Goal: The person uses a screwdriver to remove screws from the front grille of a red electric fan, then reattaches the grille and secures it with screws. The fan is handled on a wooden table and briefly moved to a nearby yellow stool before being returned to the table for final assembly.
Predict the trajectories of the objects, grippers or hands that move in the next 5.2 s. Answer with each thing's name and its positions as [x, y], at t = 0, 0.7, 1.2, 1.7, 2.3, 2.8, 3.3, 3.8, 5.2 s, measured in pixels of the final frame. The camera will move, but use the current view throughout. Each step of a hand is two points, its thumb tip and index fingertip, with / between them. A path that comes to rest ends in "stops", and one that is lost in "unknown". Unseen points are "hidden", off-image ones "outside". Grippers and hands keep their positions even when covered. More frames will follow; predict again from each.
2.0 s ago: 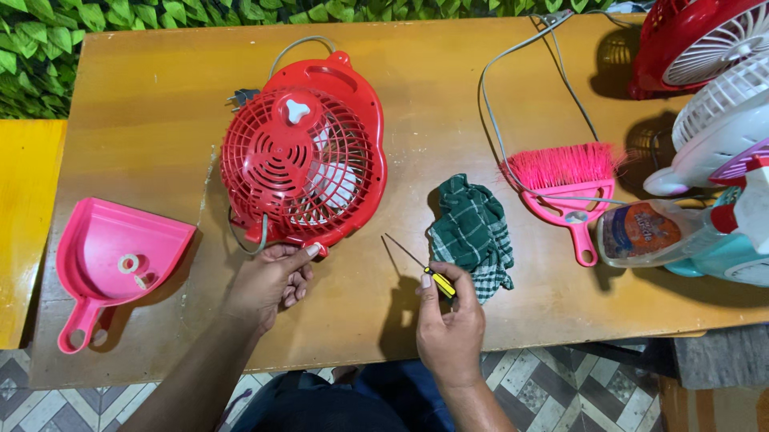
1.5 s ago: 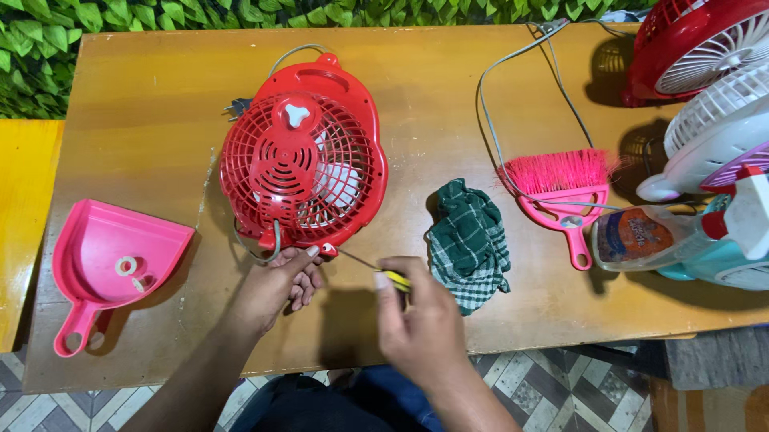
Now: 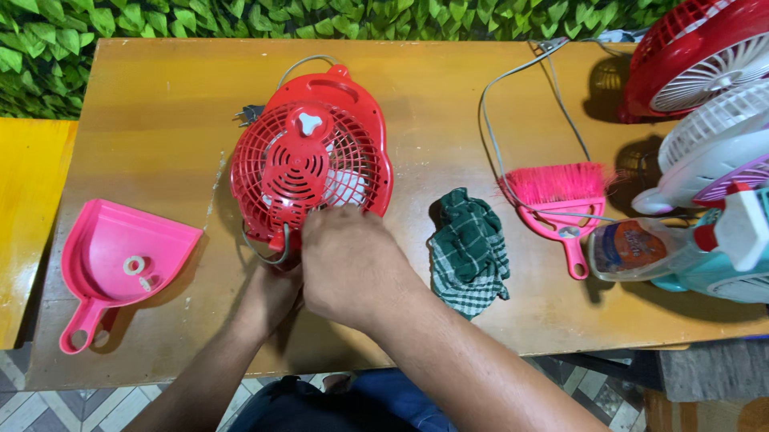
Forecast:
red bird-shaped fan with a peeling eye: [312, 166] [311, 166] [313, 167] [315, 164] [312, 163] [318, 163] [318, 163] [320, 177] [255, 292]
yellow and black screwdriver: hidden hidden hidden hidden [442, 261] [458, 239] [473, 219] stops
left hand: [310, 253]/[317, 251] [311, 255]/[317, 250] [316, 259]/[321, 255] [314, 257]/[321, 269] [318, 257]/[320, 272] [304, 291]/[310, 296] [311, 288]/[318, 288] [290, 318]/[296, 312] [156, 372]/[168, 350]
right hand: [315, 276]/[330, 262] [327, 265]/[331, 250] [326, 270]/[330, 245] [333, 245]/[333, 224] [433, 261]/[433, 240] [461, 270]/[467, 252] [430, 220]/[448, 196] [372, 125]/[367, 135] [303, 146]/[287, 107]

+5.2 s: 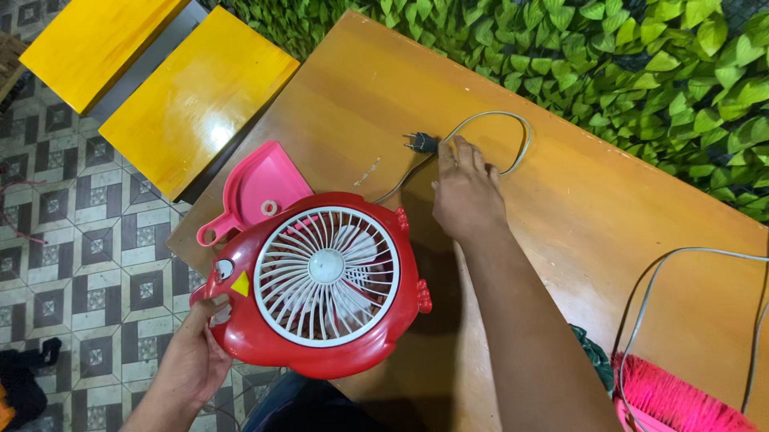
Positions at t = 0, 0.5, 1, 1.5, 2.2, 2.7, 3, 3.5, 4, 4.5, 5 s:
red bird-shaped fan with a peeling eye: [318, 283] [340, 269] [344, 266] [345, 270] [345, 270] [345, 270] [345, 270] [348, 272] [351, 294] [347, 276] [304, 278]
left hand: [218, 299]/[237, 281] [250, 277]/[261, 254] [261, 267]/[241, 240] [310, 278]/[296, 227] [306, 211]/[325, 228] [86, 170]/[103, 167] [158, 297]/[171, 302] [238, 245]/[244, 243] [273, 270]/[270, 246] [266, 265]/[276, 253] [200, 260]/[241, 242]
right hand: [438, 184]/[447, 142] [526, 200]/[517, 201] [528, 255]/[515, 243] [463, 272]/[452, 261] [433, 277]/[430, 260] [498, 262]/[495, 256] [525, 281]/[524, 270] [477, 229]/[475, 190] [488, 195]/[491, 188] [446, 310]/[458, 299] [468, 327]/[460, 351]

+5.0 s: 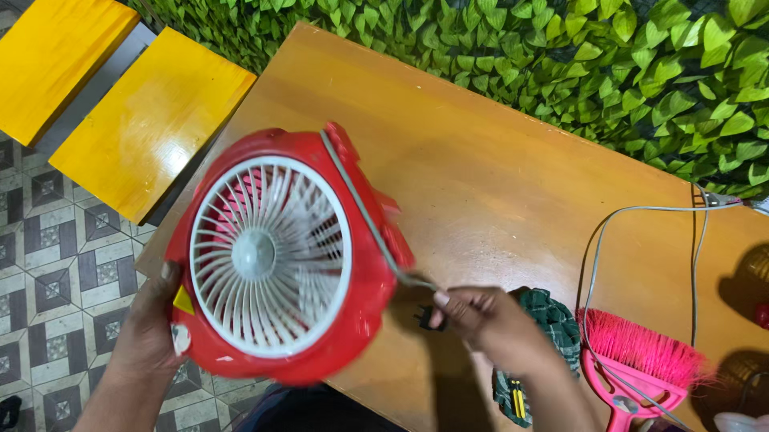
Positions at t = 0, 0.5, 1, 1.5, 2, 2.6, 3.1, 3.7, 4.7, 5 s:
red bird-shaped fan with a peeling eye: [274, 257] [296, 333] [309, 320] [267, 240] [299, 284] [376, 337] [398, 311] [396, 229] [187, 252] [59, 276]
left hand: [169, 267]/[211, 248] [200, 298]/[225, 277] [218, 288]/[236, 271] [167, 250]/[193, 248] [183, 273]/[213, 250] [306, 245]/[323, 252] [304, 224]/[288, 178] [284, 300]/[319, 290] [161, 317]/[194, 316] [99, 328]/[134, 324]
right hand: [442, 304]/[437, 328] [437, 230]/[432, 237] [434, 228]/[431, 231] [427, 269]/[420, 270] [455, 296]/[439, 263] [378, 252]/[372, 237] [419, 213]/[409, 232] [467, 179]/[454, 196] [263, 227]/[282, 210] [158, 252]/[206, 220]

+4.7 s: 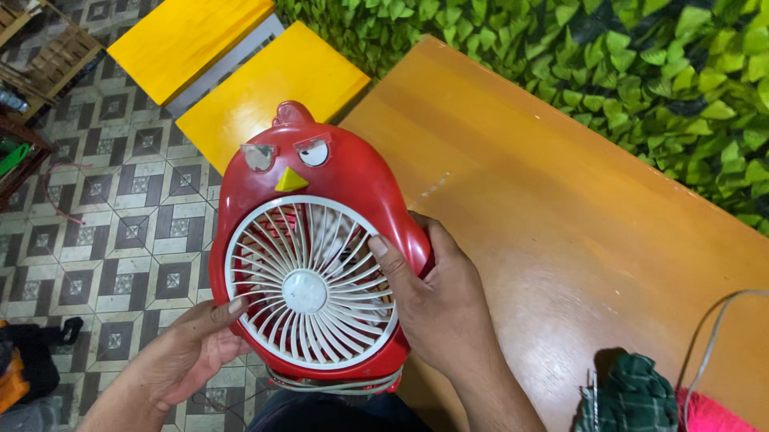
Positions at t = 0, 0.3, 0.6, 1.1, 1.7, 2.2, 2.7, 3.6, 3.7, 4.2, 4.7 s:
red bird-shaped fan with a peeling eye: [315, 258] [213, 253] [102, 247] [57, 201] [45, 105] [57, 55] [90, 14] outside outside outside outside
left hand: [236, 297]/[259, 300] [179, 293]/[204, 294] [106, 296]/[144, 285] [40, 226]/[100, 241] [14, 120]/[83, 133] [34, 66]/[88, 82] [62, 6]/[109, 31] outside outside [140, 1]/[157, 13] [162, 35]/[162, 47]
right hand: [374, 241]/[386, 225] [269, 244]/[309, 219] [189, 243]/[233, 223] [154, 203]/[184, 192] [152, 132]/[175, 122] [129, 85]/[154, 78] [130, 43]/[163, 37] outside outside outside outside

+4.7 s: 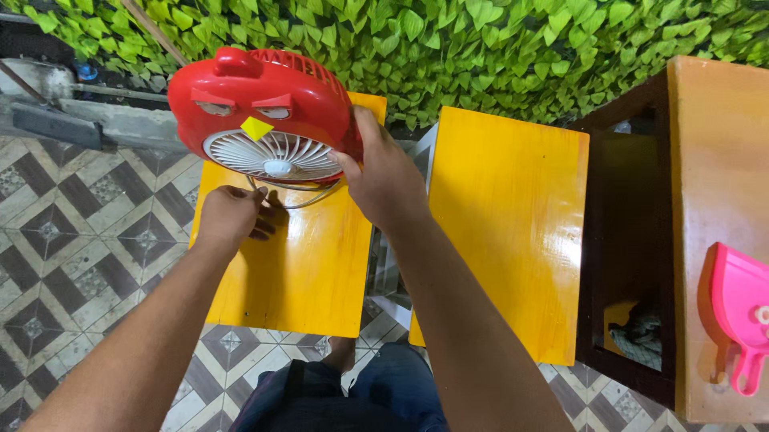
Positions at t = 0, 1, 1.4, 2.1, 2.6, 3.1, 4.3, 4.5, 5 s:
red bird-shaped fan with a peeling eye: [264, 125] [261, 125] [245, 112] [245, 112] [245, 112] [245, 112] hidden hidden hidden
left hand: [263, 190]/[269, 205] [243, 178]/[256, 187] [227, 222]/[224, 223] [242, 316]/[190, 273] [371, 366]/[333, 306] outside/[523, 373] outside outside outside
right hand: [335, 154]/[352, 110] [349, 166]/[367, 122] [355, 223]/[382, 179] [453, 335]/[515, 283] outside/[659, 387] outside outside outside outside

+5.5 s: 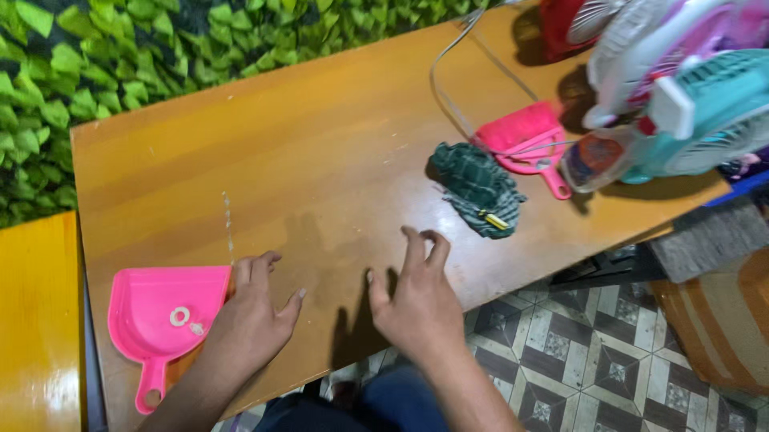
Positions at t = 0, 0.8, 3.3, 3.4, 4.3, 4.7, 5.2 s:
red bird-shaped fan with a long cord: [579, 24] [579, 24] hidden outside [405, 69] [317, 100] [247, 185]
left hand: [299, 294]/[273, 259] [331, 230]/[298, 203] unknown
right hand: [378, 275]/[411, 228] [415, 182]/[436, 158] [599, 179]/[612, 143] [580, 178]/[587, 146] [469, 71]/[450, 84] [393, 102]/[392, 102] [379, 155]/[384, 147]

